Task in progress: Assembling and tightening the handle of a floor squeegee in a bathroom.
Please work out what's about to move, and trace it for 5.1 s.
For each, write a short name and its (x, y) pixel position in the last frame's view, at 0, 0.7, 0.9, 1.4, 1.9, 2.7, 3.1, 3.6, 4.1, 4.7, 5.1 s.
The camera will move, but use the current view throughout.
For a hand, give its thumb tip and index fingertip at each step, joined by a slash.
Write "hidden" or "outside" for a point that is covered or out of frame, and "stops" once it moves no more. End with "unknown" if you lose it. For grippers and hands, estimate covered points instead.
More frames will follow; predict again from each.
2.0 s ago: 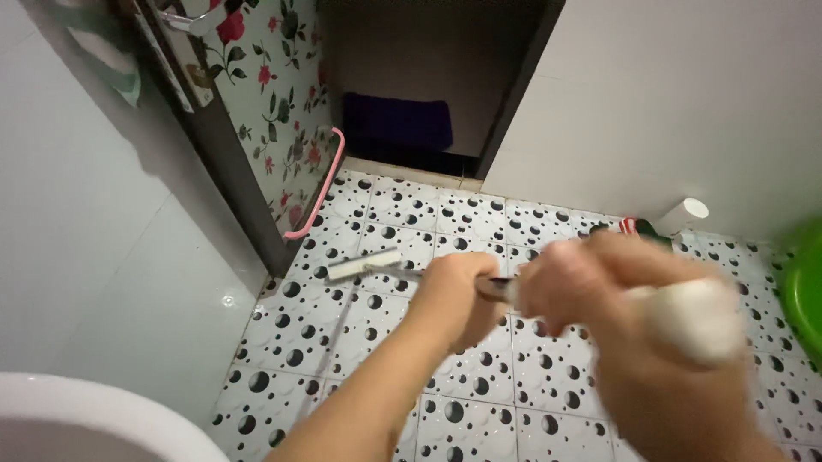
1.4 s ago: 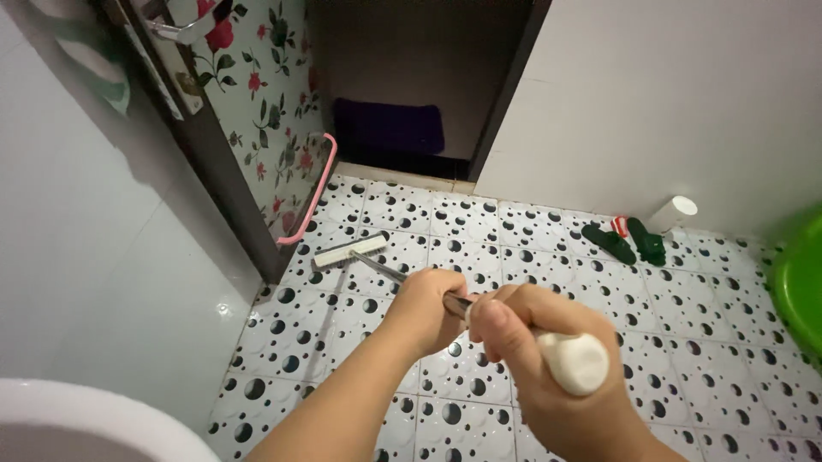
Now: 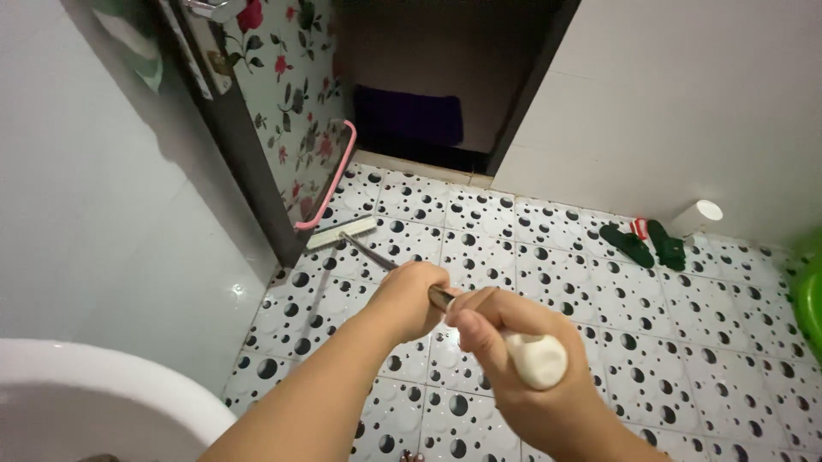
long-handled white floor squeegee: (380, 261) (366, 264) (363, 260) (378, 260) (380, 264) (367, 243) (376, 235) (395, 230) (392, 226) (414, 232) (411, 239)
left hand: (444, 296)/(435, 303) (452, 302)/(433, 305) (434, 307)/(415, 304) (502, 283)/(490, 290) (500, 297)/(506, 299) (457, 276)/(450, 280) (456, 264)/(444, 272) (525, 206)/(512, 226) (482, 231)/(485, 234) (518, 227)/(496, 242) (509, 244)/(499, 244)
right hand: (465, 318)/(462, 344) (439, 312)/(445, 344) (421, 317)/(424, 342) (589, 252)/(535, 307) (601, 230)/(547, 318) (450, 265)/(433, 307) (454, 270)/(433, 293) (584, 100)/(554, 159) (580, 182)/(504, 212) (612, 160)/(563, 218) (593, 164)/(552, 227)

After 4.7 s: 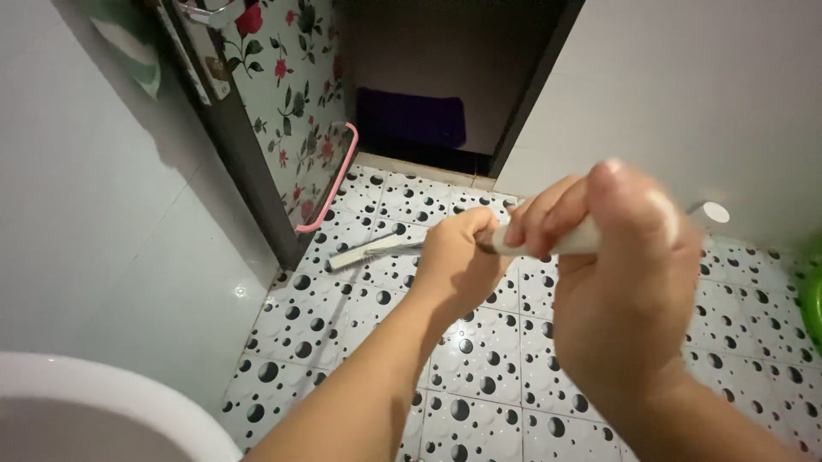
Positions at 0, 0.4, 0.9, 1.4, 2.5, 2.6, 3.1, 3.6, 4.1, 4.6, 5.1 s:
long-handled white floor squeegee: (410, 248) (406, 254) (411, 260) (451, 260) (445, 260) (436, 257) (406, 268) (396, 258) (400, 254) (393, 214) (413, 230)
left hand: (516, 238)/(494, 254) (507, 255)/(497, 256) (493, 275)/(487, 283) (577, 254)/(556, 266) (558, 253)/(541, 268) (543, 253)/(521, 261) (503, 282)/(491, 285) (467, 289)/(457, 295) (514, 237)/(502, 260) (453, 262)/(446, 221) (566, 183)/(550, 196)
right hand: (611, 178)/(562, 236) (592, 182)/(551, 245) (562, 262)/(541, 287) (747, 147)/(693, 220) (710, 151)/(676, 226) (666, 177)/(649, 230) (526, 279)/(525, 294) (465, 288)/(463, 305) (503, 193)/(504, 262) (425, 232)/(427, 245) (613, 88)/(593, 103)

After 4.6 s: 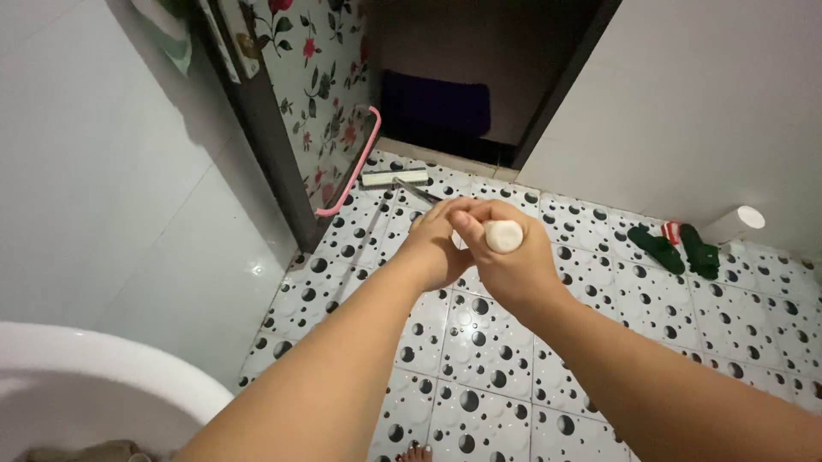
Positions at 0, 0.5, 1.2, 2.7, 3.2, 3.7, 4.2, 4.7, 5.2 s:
long-handled white floor squeegee: (424, 196) (454, 213) (455, 211) (483, 264) (436, 259) (518, 295) (458, 314) (735, 331) (795, 311)
left hand: (482, 249)/(477, 206) (625, 169)/(601, 184) (558, 212)/(545, 233) (620, 257)/(587, 268) (511, 282)/(503, 276) (678, 263)/(650, 272) (531, 307)/(516, 312) outside (801, 304)/(787, 302)
right hand: (460, 216)/(460, 231) (721, 56)/(689, 75) (574, 202)/(562, 191) outside (672, 233)/(655, 252) outside (747, 222)/(717, 214) outside outside

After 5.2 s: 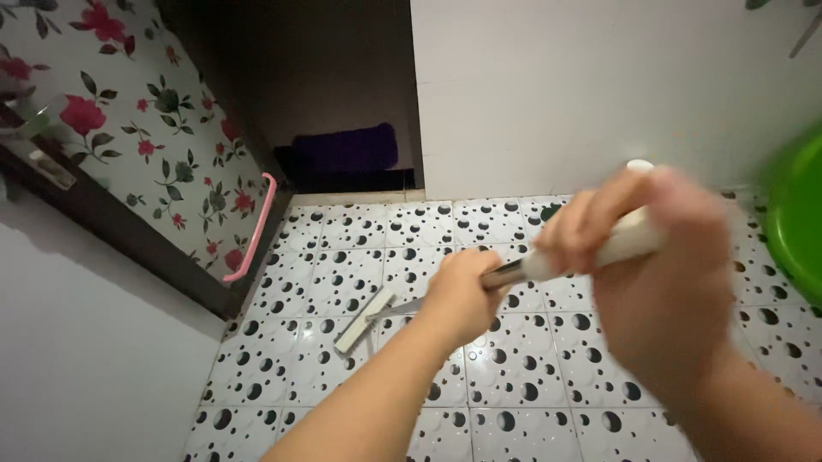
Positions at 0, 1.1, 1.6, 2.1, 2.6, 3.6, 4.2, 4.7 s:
long-handled white floor squeegee: (414, 305) (277, 280) (71, 313) (157, 298) (82, 348) (66, 309) (217, 224) (158, 250)
left hand: (509, 286)/(498, 287) (256, 259)/(261, 276) outside (67, 272)/(88, 300) outside outside (162, 258)/(165, 268) (44, 310)/(44, 326)
right hand: (665, 180)/(606, 258) (252, 299)/(246, 263) (117, 326)/(112, 303) (194, 301)/(204, 303) (61, 406)/(71, 407) (55, 375)/(46, 376) (260, 277)/(255, 266) (185, 326)/(187, 321)

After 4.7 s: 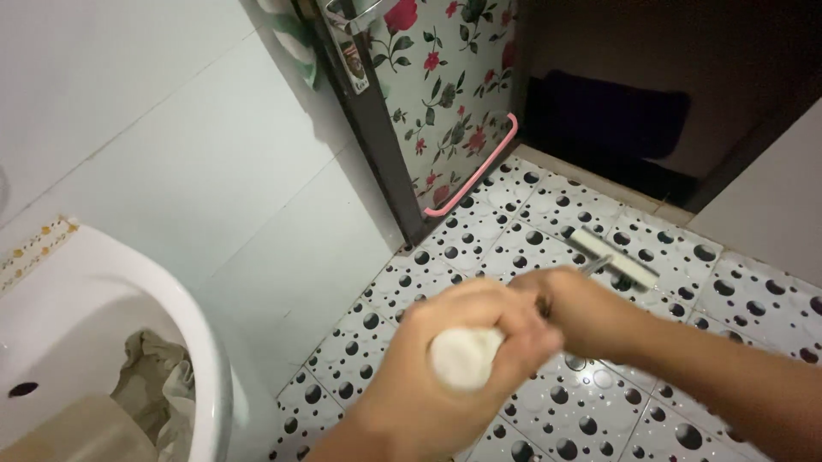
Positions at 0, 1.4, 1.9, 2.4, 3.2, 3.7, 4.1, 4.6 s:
long-handled white floor squeegee: (590, 268) (540, 316) (427, 378) (577, 414) (526, 366) (414, 375) (463, 353) (440, 355)
left hand: (553, 349)/(527, 356) (469, 375)/(457, 376) (333, 442)/(328, 436) outside (436, 413)/(420, 409) outside/(210, 449) (349, 442)/(335, 433) outside/(289, 450)
right hand: (513, 332)/(512, 323) (503, 359)/(507, 345) (422, 397)/(427, 384) (520, 427)/(541, 401) (488, 365)/(495, 355) (383, 389)/(392, 384) (437, 377)/(439, 373) (424, 390)/(431, 367)

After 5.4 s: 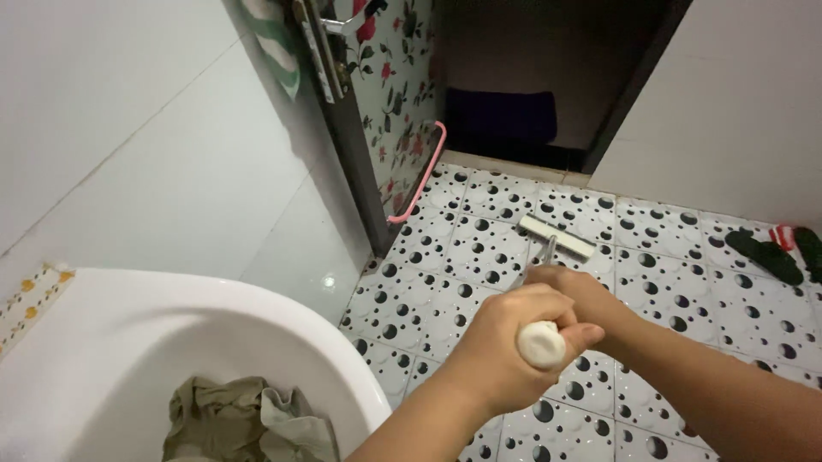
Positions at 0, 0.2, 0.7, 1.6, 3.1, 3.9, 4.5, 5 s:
long-handled white floor squeegee: (547, 258) (536, 270) (533, 276) (518, 277) (524, 257) (522, 262) (519, 258) (511, 262)
left hand: (597, 337)/(567, 344) (565, 347)/(532, 362) (559, 359)/(523, 378) (547, 361)/(504, 382) (627, 347)/(590, 347) (651, 384)/(632, 369) (627, 371)/(596, 358) (694, 388)/(679, 353)
right hand: (521, 314)/(521, 298) (480, 332)/(473, 319) (499, 337)/(492, 330) (476, 334)/(477, 337) (533, 345)/(517, 321) (529, 314)/(521, 288) (524, 322)/(518, 312) (537, 325)/(523, 307)

